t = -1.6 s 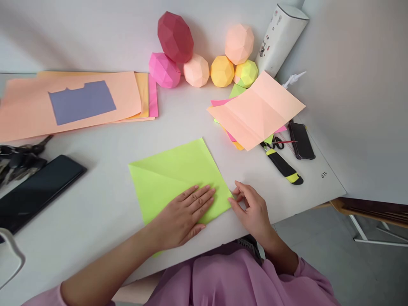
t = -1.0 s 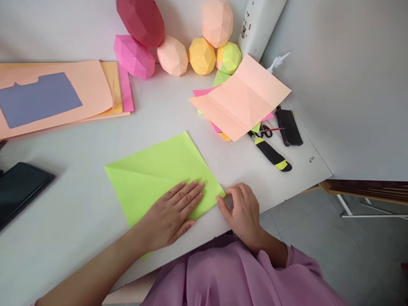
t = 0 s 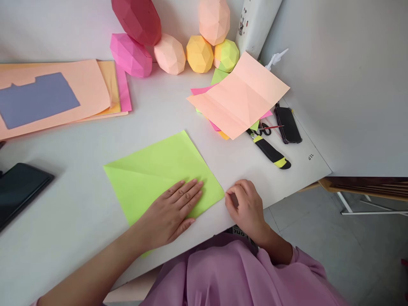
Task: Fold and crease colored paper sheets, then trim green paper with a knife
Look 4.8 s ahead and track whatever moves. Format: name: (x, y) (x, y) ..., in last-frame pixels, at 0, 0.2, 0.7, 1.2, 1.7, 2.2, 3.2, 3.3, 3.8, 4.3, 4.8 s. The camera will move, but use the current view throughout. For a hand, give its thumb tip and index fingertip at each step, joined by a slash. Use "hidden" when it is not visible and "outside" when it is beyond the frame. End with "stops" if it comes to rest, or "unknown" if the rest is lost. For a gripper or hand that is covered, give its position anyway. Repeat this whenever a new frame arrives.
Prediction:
right hand: (231, 193)/(228, 198) (233, 192)/(230, 195) (219, 194)/(225, 183) (229, 189)/(229, 183) (226, 190)/(226, 176) (222, 192)/(209, 184) (223, 193)/(209, 186) (223, 194)/(210, 185) (222, 193)/(209, 186) (219, 192)/(205, 184) (202, 201)/(206, 184)

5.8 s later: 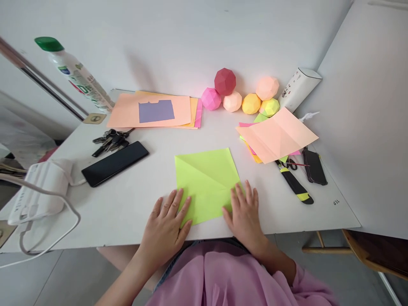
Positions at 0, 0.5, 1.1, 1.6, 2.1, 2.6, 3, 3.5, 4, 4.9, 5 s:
lime green paper sheet: (208, 184) (208, 184) (215, 175) (216, 175) (216, 176) (216, 176) (216, 176) (216, 178) (217, 178) (217, 166) (217, 166)
left hand: (189, 220)/(192, 198) (190, 221)/(191, 198) (177, 206)/(187, 190) (187, 206)/(188, 189) (174, 207)/(185, 187) (180, 220)/(189, 211) (180, 219)/(189, 208) (179, 220)/(188, 210) (184, 217)/(188, 220) (188, 159)/(191, 151) (194, 163)/(192, 152)
right hand: (224, 205)/(229, 189) (246, 202)/(251, 186) (220, 207)/(208, 204) (204, 209)/(195, 207) (206, 208)/(193, 208) (201, 208)/(186, 209) (226, 210)/(209, 210) (271, 217)/(245, 211) (256, 203)/(249, 197) (238, 171)/(243, 176) (238, 171)/(244, 175)

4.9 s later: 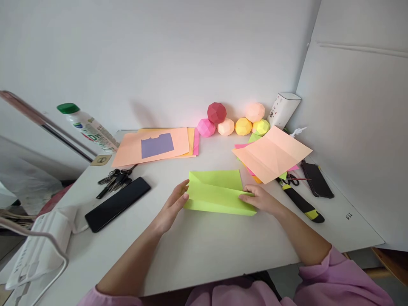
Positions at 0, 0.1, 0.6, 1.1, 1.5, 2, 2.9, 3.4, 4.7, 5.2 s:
lime green paper sheet: (217, 193) (217, 193) (217, 194) (217, 194) (223, 199) (225, 204) (228, 208) (227, 208) (226, 201) (227, 202)
left hand: (187, 191)/(190, 180) (194, 194)/(191, 181) (197, 196)/(196, 186) (197, 196)/(196, 187) (201, 203)/(203, 191) (206, 210)/(207, 193) (223, 237)/(231, 217) (224, 240)/(229, 221) (229, 254)/(230, 223) (232, 266)/(230, 224)
right hand: (238, 195)/(245, 199) (238, 195)/(245, 198) (237, 194)/(242, 197) (238, 195)/(244, 197) (242, 201)/(242, 202) (239, 208)/(228, 201) (236, 212)/(230, 213) (234, 211)/(229, 214) (226, 204)/(222, 192) (223, 207)/(224, 199)

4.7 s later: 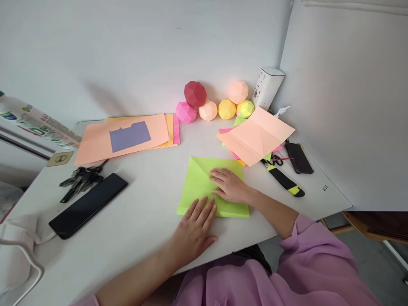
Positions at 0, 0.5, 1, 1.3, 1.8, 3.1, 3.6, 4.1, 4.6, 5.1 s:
left hand: (218, 236)/(218, 207) (221, 246)/(217, 209) (222, 248)/(216, 208) (222, 246)/(216, 207) (221, 241)/(216, 203) (221, 235)/(214, 202) (221, 236)/(214, 202) (221, 235)/(212, 201) (218, 234)/(208, 207) (216, 233)/(206, 209)
right hand: (213, 190)/(209, 179) (210, 194)/(210, 185) (211, 194)/(212, 189) (212, 193)/(213, 190) (215, 191)/(213, 189) (215, 188)/(200, 189) (210, 188)/(193, 187) stops

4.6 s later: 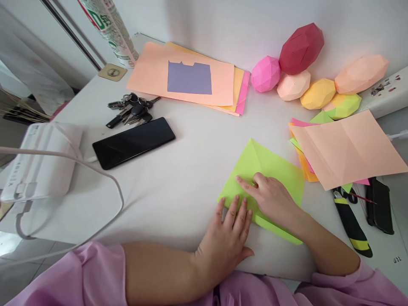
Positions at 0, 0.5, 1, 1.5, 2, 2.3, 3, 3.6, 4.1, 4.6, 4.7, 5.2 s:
left hand: (255, 250)/(251, 212) (254, 248)/(249, 213) (254, 247)/(249, 214) (253, 244)/(248, 212) (253, 245)/(249, 212) (253, 245)/(248, 211) (253, 244)/(248, 211) (252, 244)/(247, 211) (246, 236)/(227, 205) (215, 217)/(216, 212) (211, 215)/(219, 208) (210, 210)/(208, 212)

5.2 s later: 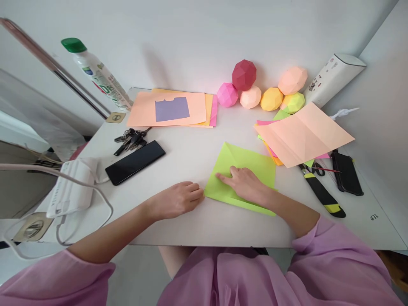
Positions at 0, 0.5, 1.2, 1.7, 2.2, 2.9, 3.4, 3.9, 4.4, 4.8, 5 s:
lime green paper sheet: (243, 178) (245, 177) (215, 189) stops
left hand: (197, 200)/(197, 203) (210, 187)/(221, 176) (220, 226)/(208, 221) (235, 213)/(225, 202) (232, 218)/(243, 197) (233, 223)/(243, 193) stops
right hand: (237, 180)/(217, 175) (236, 181)/(220, 178) (259, 192)/(259, 184) (256, 189)/(252, 186) (255, 190)/(249, 184) (256, 190)/(249, 184) (256, 189)/(253, 182) (257, 193)/(262, 196) (254, 194)/(262, 197) (261, 192)/(263, 198) (261, 192)/(263, 198)

